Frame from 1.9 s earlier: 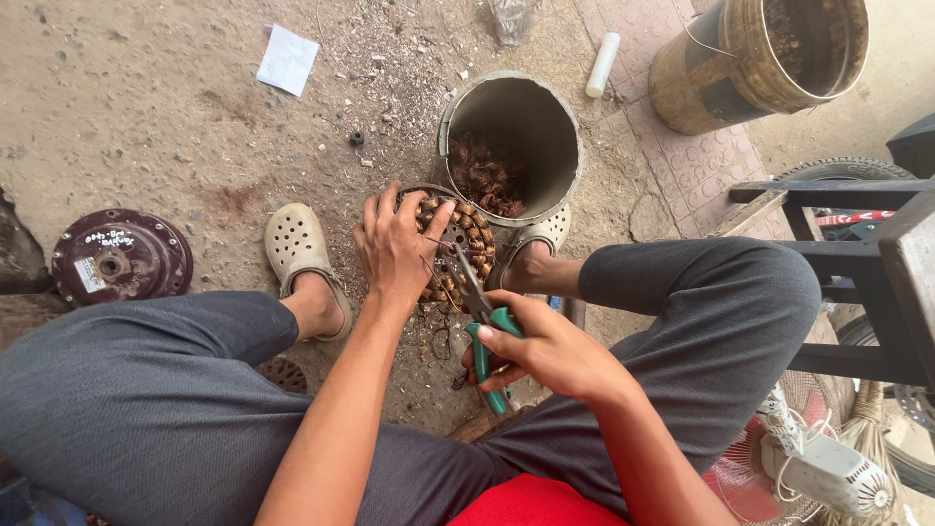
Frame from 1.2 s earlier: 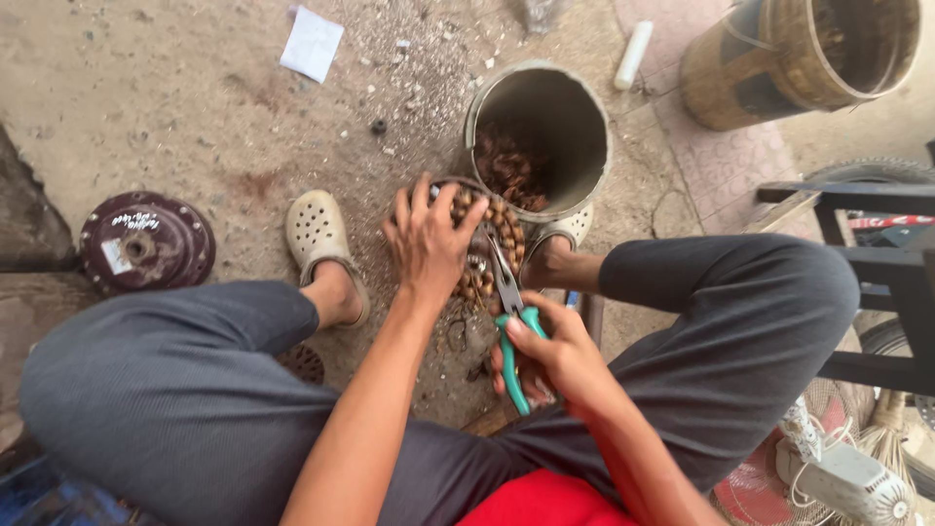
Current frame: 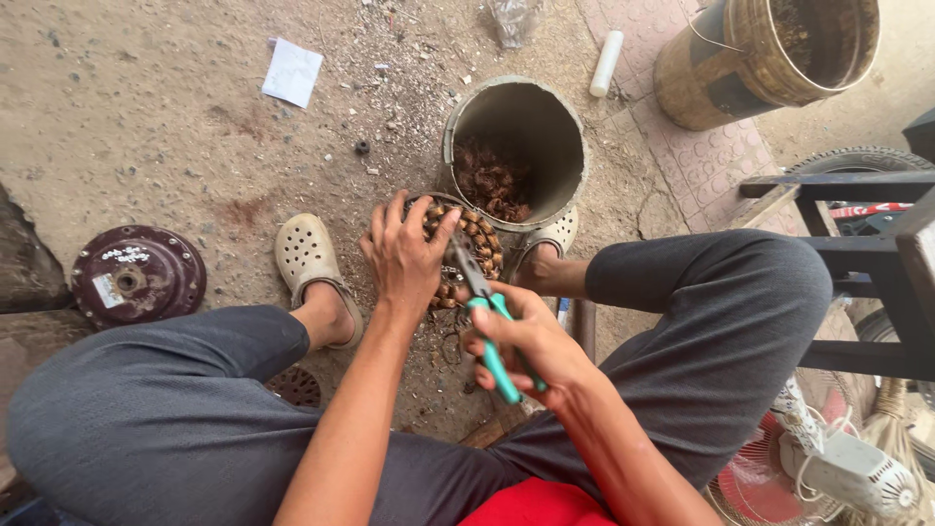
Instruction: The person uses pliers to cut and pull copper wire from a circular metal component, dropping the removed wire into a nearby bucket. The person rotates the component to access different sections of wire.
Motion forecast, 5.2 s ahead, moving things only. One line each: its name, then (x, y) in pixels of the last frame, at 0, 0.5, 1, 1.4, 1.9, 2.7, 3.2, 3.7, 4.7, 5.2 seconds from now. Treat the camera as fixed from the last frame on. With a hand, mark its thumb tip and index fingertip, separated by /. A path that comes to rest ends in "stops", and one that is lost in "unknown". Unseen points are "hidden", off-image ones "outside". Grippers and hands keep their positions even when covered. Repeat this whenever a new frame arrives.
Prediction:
green-handled needle-nose pliers: (484, 302) (482, 314) (474, 338) (477, 324) (488, 321) (499, 294) (534, 377) (474, 321) (501, 264) (511, 254)
left hand: (458, 216)/(428, 202) (463, 219)/(436, 198) (464, 210)/(437, 191) (468, 211)/(437, 191) (466, 206)/(436, 187) (465, 203)/(435, 189) (466, 201)/(439, 191) (465, 202)/(437, 192) (463, 202)/(438, 194) (447, 195)/(436, 194)
right hand: (473, 313)/(458, 302) (461, 352)/(464, 322) (455, 362)/(463, 338) (461, 357)/(458, 344) (497, 367)/(478, 334) (499, 319)/(471, 308) (530, 437)/(510, 392) (484, 356)/(453, 336) (505, 296)/(521, 283) (517, 291)/(511, 240)

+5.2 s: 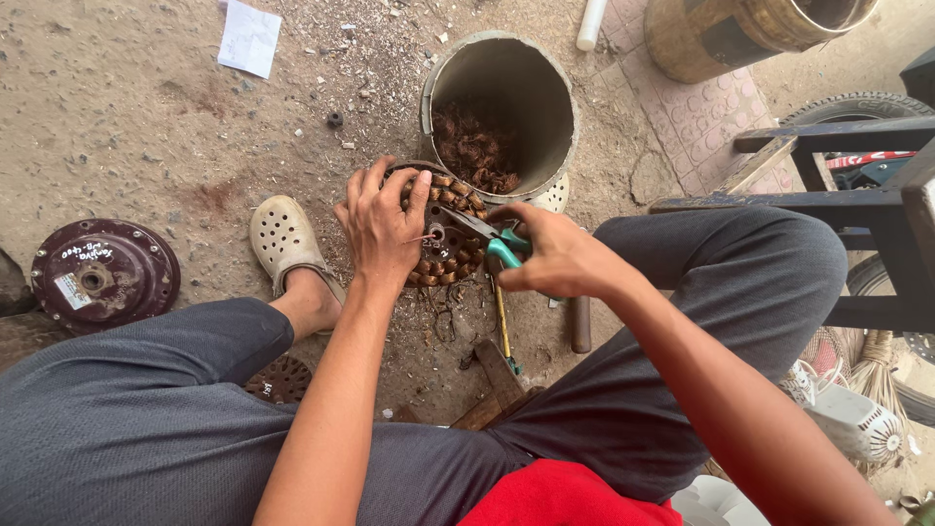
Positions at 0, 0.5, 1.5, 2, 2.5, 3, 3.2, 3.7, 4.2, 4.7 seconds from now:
green-handled needle-nose pliers: (497, 240) (495, 271) (488, 317) (497, 330) (510, 287) (539, 278) (538, 249) (596, 266) (574, 308) (605, 189)
left hand: (427, 177)/(415, 176) (429, 179)/(416, 176) (455, 191)/(421, 174) (458, 200)/(421, 175) (458, 197)/(425, 175) (456, 202)/(424, 179) (466, 196)/(432, 169) stops
right hand: (504, 279)/(497, 224) (485, 312)/(483, 291) (481, 345)/(469, 322) (498, 351)/(490, 335) (502, 332)/(507, 320) (579, 305)/(564, 271) (604, 273)/(601, 247) (615, 295)/(603, 267) (596, 307)/(578, 266) (578, 237)/(566, 204)

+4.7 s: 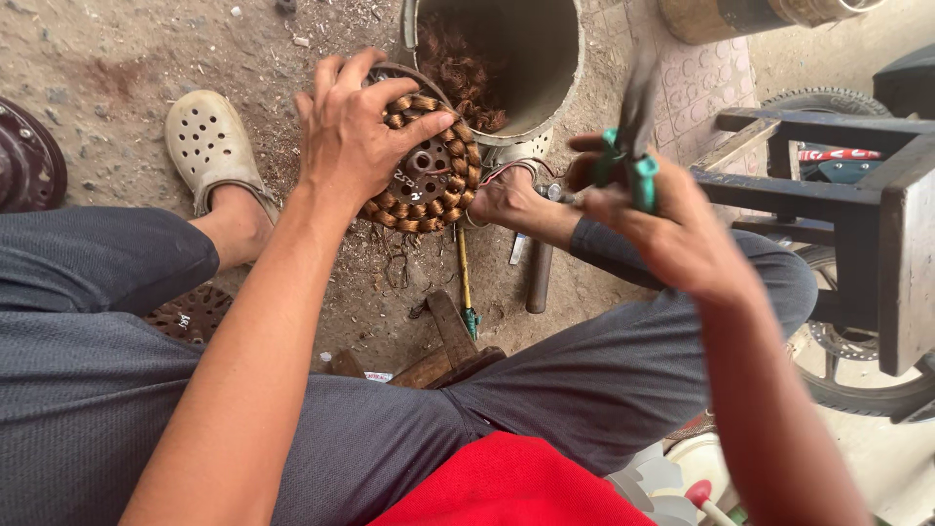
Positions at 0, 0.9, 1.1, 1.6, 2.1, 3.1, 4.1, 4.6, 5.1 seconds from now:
green-handled needle-nose pliers: (628, 146) (528, 252) (528, 197) (506, 174) (567, 250) (461, 173) (455, 157) (526, 290) (493, 262)
left hand: (452, 129)/(411, 93) (453, 131)/(413, 99) (454, 131)/(415, 97) (455, 133)/(414, 100) (452, 126)/(415, 94) (421, 93)/(407, 96) (415, 86)/(397, 88) stops
right hand: (585, 200)/(577, 157) (533, 285)/(524, 268) (533, 219)/(528, 181) (478, 228)/(519, 129) (591, 256)/(584, 215) (448, 185)/(447, 154) (447, 184)/(449, 147) (524, 312)/(517, 280) (486, 286)/(499, 277)

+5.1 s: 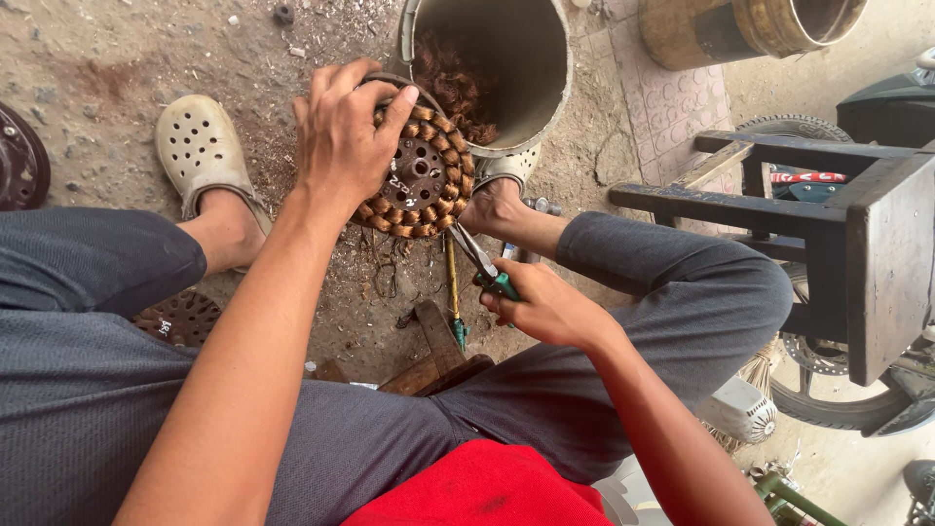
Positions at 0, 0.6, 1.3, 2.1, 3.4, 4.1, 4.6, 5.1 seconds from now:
green-handled needle-nose pliers: (489, 273) (478, 265) (472, 280) (504, 240) (505, 241) (504, 248) (504, 239) (508, 233)
round motor stator with copper coils: (411, 169) (406, 170) (408, 166) (392, 163) (406, 165) (400, 173) (400, 172) (399, 164)
left hand: (413, 97)/(395, 101) (418, 100)/(386, 73) (438, 109)/(358, 66) (439, 87)/(385, 47) (460, 117)/(399, 78) stops
right hand: (482, 297)/(494, 288) (483, 290)/(497, 282) (464, 334)/(456, 315) (528, 289)/(518, 244) (521, 255)/(529, 239) (524, 280)/(490, 280) (508, 279)/(498, 277) (547, 269)/(519, 230)

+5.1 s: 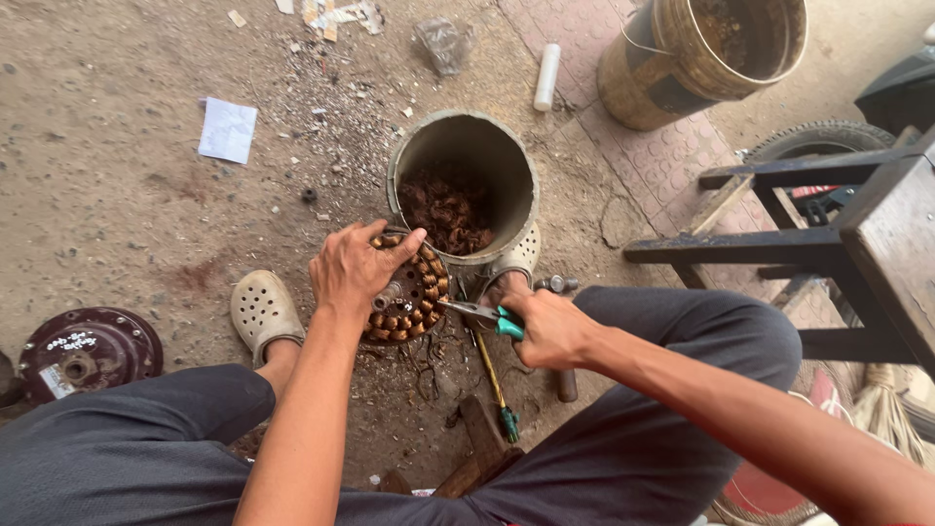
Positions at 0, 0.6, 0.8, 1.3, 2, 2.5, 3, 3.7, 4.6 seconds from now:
green-handled needle-nose pliers: (498, 317) (498, 293) (499, 296) (507, 305) (493, 290) (497, 291) (502, 299) (488, 301) (497, 305)
left hand: (423, 246)/(381, 229) (426, 242)/(381, 228) (420, 241)/(380, 229) (421, 232)/(378, 221) (424, 226)/(384, 234) (428, 227)/(380, 235) (421, 226)/(381, 213) (421, 226)/(385, 208) (418, 227)/(379, 219)
right hand: (538, 340)/(509, 311) (481, 313)/(514, 288) (491, 320)/(511, 301) (507, 329)/(519, 328) (505, 297)/(495, 273) (504, 296)/(503, 280) (512, 338)/(530, 336) (511, 317)/(506, 289) (496, 340)/(518, 335)

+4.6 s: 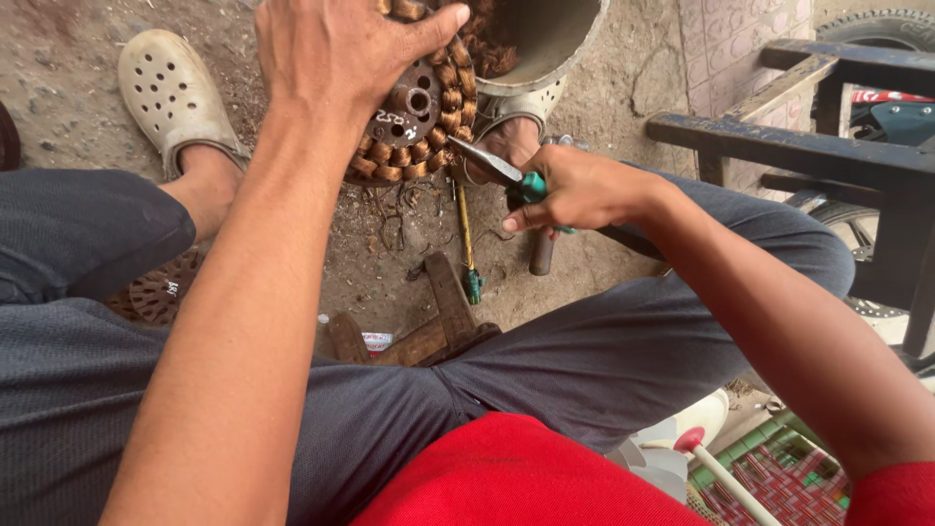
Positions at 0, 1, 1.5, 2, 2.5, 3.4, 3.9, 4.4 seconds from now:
green-handled needle-nose pliers: (522, 181) (490, 202) (499, 263) (507, 223) (494, 225) (485, 237) (510, 219) (487, 221)
round motor stator with copper coils: (393, 98) (381, 101) (379, 98) (374, 61) (390, 75) (386, 89) (393, 106) (380, 90)
left hand: (446, 28)/outside (425, 109)/(415, 77) (407, 60)/(402, 55) outside (244, 9)/(343, 30) (216, 40)/(296, 28) (330, 21)/(373, 46) (420, 75)/(410, 75)
right hand: (509, 226)/(535, 225) (473, 219)/(494, 222) (493, 293)/(480, 282) (494, 248)/(470, 227) (485, 245)/(471, 240) (475, 258)/(478, 262) (498, 237)/(484, 218) (482, 242)/(482, 220)

